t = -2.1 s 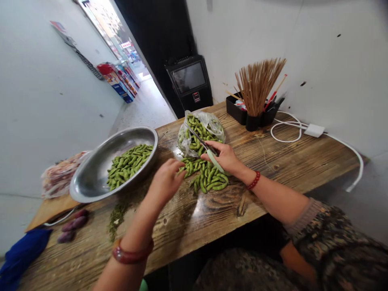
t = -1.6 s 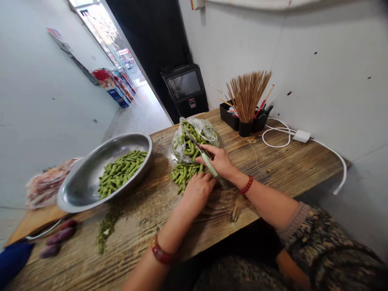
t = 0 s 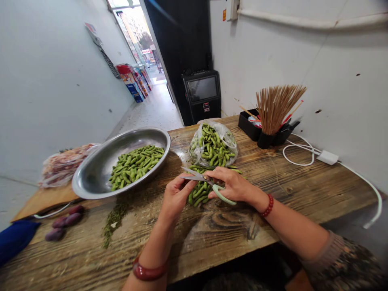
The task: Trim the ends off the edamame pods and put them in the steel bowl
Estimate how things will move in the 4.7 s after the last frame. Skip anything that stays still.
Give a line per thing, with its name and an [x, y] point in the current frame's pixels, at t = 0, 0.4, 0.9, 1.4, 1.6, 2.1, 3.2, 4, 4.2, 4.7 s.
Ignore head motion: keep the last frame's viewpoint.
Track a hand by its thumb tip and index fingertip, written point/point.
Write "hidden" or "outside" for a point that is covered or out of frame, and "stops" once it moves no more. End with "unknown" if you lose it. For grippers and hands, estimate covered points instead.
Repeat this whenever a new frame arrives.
scissors with pale green handles: [208, 179] [209, 177] [207, 177] [209, 176] [210, 176] [211, 170] [209, 175] [208, 179] stops
green edamame pod: [189, 180] [190, 176] [185, 176] [191, 176] [190, 175] [179, 183] hidden hidden hidden hidden
left hand: [198, 181]/[200, 178] [194, 179]/[194, 177] [189, 176]/[186, 175] [194, 178]/[192, 177] [191, 177]/[188, 176] [180, 177]/[180, 174] [194, 179]/[193, 177] [195, 180]/[195, 180] [194, 180]/[192, 178] [191, 179]/[189, 174]
right hand: [210, 198]/[204, 176] [208, 191]/[205, 174] [209, 197]/[205, 174] [208, 194]/[206, 173] [208, 192]/[206, 174] [209, 184]/[209, 168] [210, 191]/[206, 171] [210, 195]/[205, 177] [209, 190]/[206, 173] [209, 195]/[204, 174]

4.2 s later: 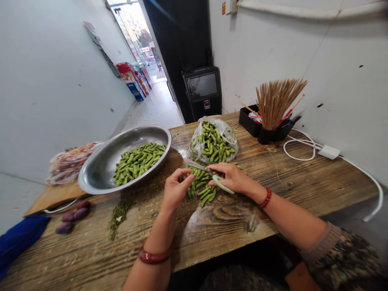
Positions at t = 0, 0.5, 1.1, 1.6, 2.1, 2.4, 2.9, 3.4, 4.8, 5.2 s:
green edamame pod: [188, 175] [186, 174] [190, 174] [190, 175] [179, 180] hidden hidden hidden hidden hidden
left hand: [194, 176]/[192, 173] [191, 174]/[189, 170] [196, 174]/[195, 172] [197, 175]/[197, 174] [181, 169]/[182, 172] [191, 177]/[193, 181] [196, 179]/[193, 179] [194, 176]/[191, 173] [189, 173]/[185, 172] [192, 174]/[188, 174]

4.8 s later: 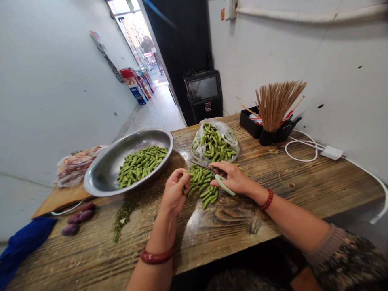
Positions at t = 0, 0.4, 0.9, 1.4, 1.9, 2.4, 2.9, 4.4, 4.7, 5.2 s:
scissors with pale green handles: [212, 169] [209, 175] [210, 175] [212, 170] [211, 170] [210, 173] [209, 178] [209, 177] [209, 178] [209, 173]
green edamame pod: hidden hidden hidden hidden [190, 189] [190, 175] [189, 179] [189, 179] [189, 179] [186, 174]
left hand: [191, 174]/[187, 174] [194, 176]/[190, 176] [192, 175]/[190, 174] [191, 180]/[190, 182] [192, 191]/[192, 191] [195, 177]/[194, 175] [200, 179]/[197, 179] [198, 179]/[197, 177] [199, 179]/[199, 179] [186, 173]/[184, 174]
right hand: [211, 185]/[209, 167] [211, 193]/[206, 171] [211, 188]/[208, 172] [211, 184]/[209, 168] [211, 183]/[209, 168] [212, 190]/[207, 170] [211, 196]/[205, 173] [212, 195]/[206, 173] [212, 193]/[207, 176] [211, 192]/[208, 171]

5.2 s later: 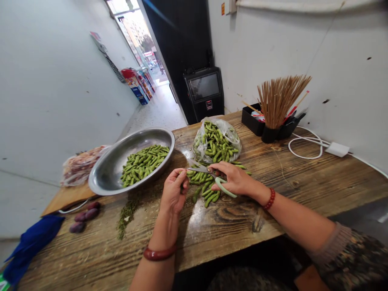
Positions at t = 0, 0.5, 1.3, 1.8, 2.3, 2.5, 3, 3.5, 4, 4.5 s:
green edamame pod: hidden hidden hidden [198, 189] [188, 176] [189, 176] [191, 177] [185, 171] stops
left hand: [188, 171]/[186, 173] [192, 173]/[189, 173] [185, 170]/[184, 173] [200, 194]/[199, 191] [196, 176]/[192, 176] [198, 177]/[196, 174] [199, 178]/[199, 174] [191, 173]/[187, 173] stops
right hand: [213, 190]/[209, 169] [213, 193]/[208, 172] [213, 181]/[211, 166] [214, 179]/[212, 164] [213, 186]/[210, 166] [213, 193]/[207, 170] [214, 192]/[208, 172] [213, 185]/[210, 168] [213, 189]/[209, 170] [213, 191]/[209, 170]

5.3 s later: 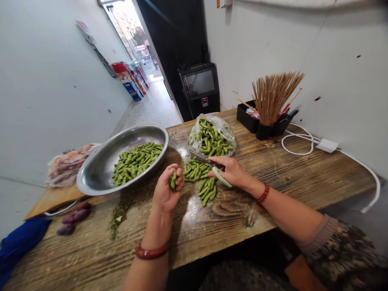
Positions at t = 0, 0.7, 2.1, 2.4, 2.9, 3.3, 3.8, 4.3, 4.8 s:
scissors with pale green handles: [209, 162] [208, 165] [205, 172] [207, 166] [206, 171] [206, 168] [207, 166] [208, 161] [213, 158]
green edamame pod: hidden [200, 183] [186, 175] [183, 171] [179, 171] [185, 170] [181, 170] [131, 149] hidden
left hand: [177, 170]/[177, 168] [205, 187]/[205, 185] [195, 174]/[194, 173] [189, 170]/[185, 170] [185, 170]/[181, 170] [190, 171]/[186, 173] [181, 170]/[177, 169] [146, 142]/[144, 146] [197, 182]/[196, 182]
right hand: [208, 176]/[207, 160] [208, 178]/[206, 163] [207, 187]/[203, 171] [207, 182]/[204, 165] [207, 188]/[203, 168] [207, 185]/[204, 167] [207, 180]/[205, 164] [208, 173]/[207, 158] [209, 168]/[209, 154]

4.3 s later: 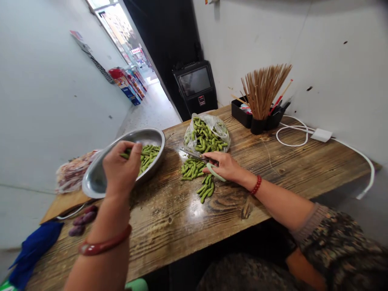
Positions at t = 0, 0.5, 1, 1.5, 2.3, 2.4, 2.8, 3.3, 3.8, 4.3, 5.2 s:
scissors with pale green handles: [203, 159] [207, 155] [206, 157] [204, 160] [200, 172] [200, 172] [201, 171] [200, 170] [200, 170] [200, 171] [202, 162]
green edamame pod: hidden hidden [199, 184] [193, 176] [183, 175] [183, 175] [183, 173] [176, 171] [178, 172] [181, 172] hidden
left hand: [140, 145]/[139, 149] [193, 180]/[192, 180] [203, 188]/[201, 187] [197, 180]/[199, 177] [190, 175]/[192, 175] [190, 175]/[192, 175] [189, 175]/[191, 178] [178, 171]/[177, 169] [180, 172]/[179, 170] [180, 172]/[178, 171] [196, 180]/[194, 179]
right hand: [203, 171]/[202, 157] [204, 166]/[203, 152] [203, 168]/[203, 154] [203, 172]/[201, 158] [202, 191]/[195, 169] [202, 191]/[195, 170] [202, 186]/[197, 171] [202, 187]/[197, 167] [202, 188]/[196, 167] [202, 184]/[197, 168] [203, 175]/[200, 160]

